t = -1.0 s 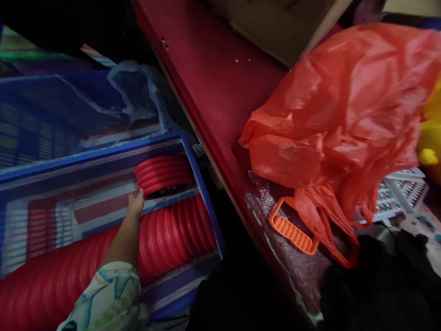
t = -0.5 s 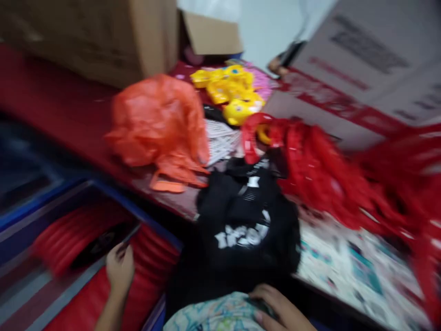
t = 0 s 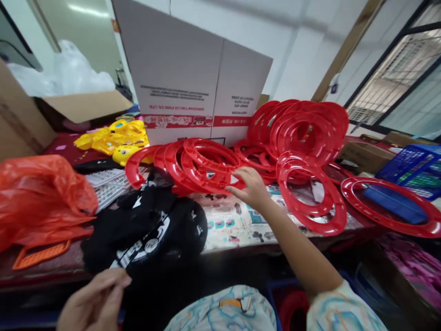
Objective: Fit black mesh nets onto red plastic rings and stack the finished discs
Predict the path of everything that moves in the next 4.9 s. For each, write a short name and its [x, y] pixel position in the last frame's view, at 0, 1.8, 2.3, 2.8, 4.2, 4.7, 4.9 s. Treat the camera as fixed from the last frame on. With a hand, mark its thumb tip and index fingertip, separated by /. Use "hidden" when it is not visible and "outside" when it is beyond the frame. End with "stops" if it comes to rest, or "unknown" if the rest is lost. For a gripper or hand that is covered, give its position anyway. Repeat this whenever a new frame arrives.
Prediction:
red plastic ring: [215, 164] [261, 238] [261, 232] [261, 224] [261, 224] [253, 236] [254, 239]
black mesh net with white logo: [155, 230] [169, 214] [223, 205] [237, 239] hidden [263, 225] [261, 215]
left hand: [114, 288]/[108, 279] [152, 193]/[149, 188] [212, 206]/[217, 193] [223, 205]/[220, 199] unknown
right hand: [227, 188]/[231, 176] [268, 301]/[263, 269] unknown

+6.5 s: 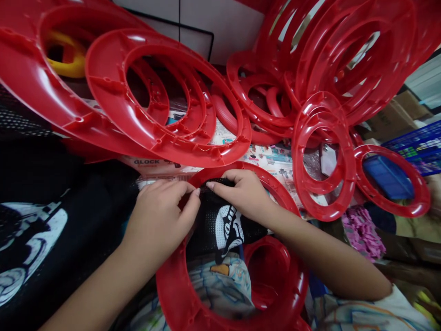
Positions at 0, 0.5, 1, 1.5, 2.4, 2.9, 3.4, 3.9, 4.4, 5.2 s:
black mesh net with white logo: [219, 225] [221, 226] [224, 226] [226, 223] [227, 223] [227, 225] [226, 225] [229, 223] stops
left hand: [198, 189]/[196, 198] [199, 191]/[197, 198] [198, 190]/[194, 201] [197, 193]/[210, 183] [197, 196]/[209, 181] [196, 196]/[208, 181] [196, 195]/[208, 179] [196, 198]/[212, 179] [197, 197]/[213, 178] [217, 191]/[222, 173]
right hand: [209, 183]/[212, 190] [210, 184]/[219, 192] [212, 185]/[222, 191] [223, 176]/[221, 180] [222, 178]/[220, 180] [220, 177]/[224, 182] [221, 177]/[224, 183] [236, 175]/[231, 175] [233, 172]/[236, 179] [235, 172]/[233, 179]

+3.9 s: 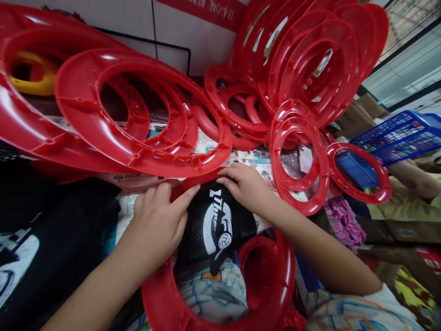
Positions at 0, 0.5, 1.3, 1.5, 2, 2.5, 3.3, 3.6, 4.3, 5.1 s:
black mesh net with white logo: [215, 226] [215, 226] [216, 226] [216, 226] [217, 224] [218, 225] [217, 225] [217, 227] [223, 227] [225, 226]
left hand: [181, 205]/[196, 185] [181, 205]/[197, 184] [201, 197]/[205, 179] [200, 198]/[203, 180] [202, 202]/[203, 181] [200, 203]/[203, 182] [202, 204]/[213, 180] [202, 206]/[215, 186] [212, 210]/[221, 185] [212, 209]/[222, 186]
right hand: [218, 179]/[214, 180] [216, 177]/[218, 183] [218, 177]/[217, 184] [219, 177]/[219, 182] [225, 180]/[225, 184] [226, 174]/[226, 180] [228, 175]/[227, 177] [228, 178]/[228, 181] [239, 181]/[237, 185] [239, 180]/[238, 184]

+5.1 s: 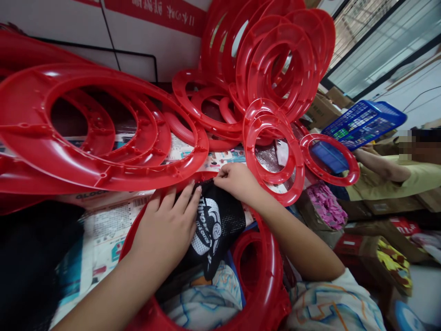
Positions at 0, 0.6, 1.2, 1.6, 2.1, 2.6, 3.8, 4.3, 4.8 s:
red plastic ring: [201, 259] [198, 265] [188, 272] [191, 268] [194, 265] [193, 264] [194, 266] [192, 264] [189, 263]
black mesh net with white logo: [207, 226] [201, 230] [197, 231] [202, 228] stops
left hand: [191, 212]/[200, 187] [184, 217]/[189, 191] [198, 223]/[196, 189] [198, 225]/[197, 191] [199, 213]/[199, 182] [200, 209]/[198, 182] [201, 209]/[197, 181] [201, 213]/[197, 182] [200, 213]/[203, 184]
right hand: [217, 179]/[217, 183] [209, 183]/[210, 186] [207, 179]/[207, 184] [209, 176]/[208, 180] [208, 177]/[209, 178] [210, 179]/[212, 183] [205, 180]/[209, 183] [215, 180]/[217, 186] [216, 179]/[217, 187]

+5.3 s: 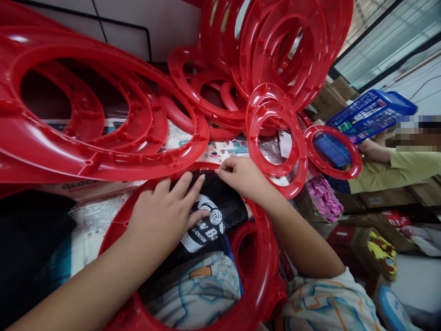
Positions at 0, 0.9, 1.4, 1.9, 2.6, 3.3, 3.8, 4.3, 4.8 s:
red plastic ring: [189, 256] [191, 258] [187, 256] [185, 259] [183, 257] [188, 259] [200, 269] [203, 276] [198, 275]
black mesh net with white logo: [203, 219] [203, 219] [203, 219] [201, 218] [203, 218] [202, 219] [195, 229] [192, 254] [194, 253]
left hand: [202, 204]/[202, 175] [209, 198]/[207, 172] [206, 200]/[207, 173] [207, 200]/[205, 174] [206, 201]/[206, 173] [208, 201]/[218, 172] [192, 228]/[191, 195] [200, 204]/[197, 187] [204, 210]/[198, 184]
right hand: [219, 170]/[219, 178] [217, 171]/[217, 174] [217, 183]/[221, 185] [228, 175]/[227, 180] [230, 177]/[229, 183] [229, 176]/[229, 180] [218, 189]/[217, 183] [210, 194]/[212, 188] [209, 186]/[213, 193]

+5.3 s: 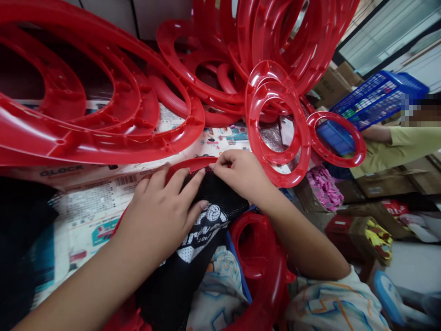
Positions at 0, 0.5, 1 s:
right hand: [214, 163]/[216, 172] [216, 163]/[217, 170] [225, 163]/[226, 170]

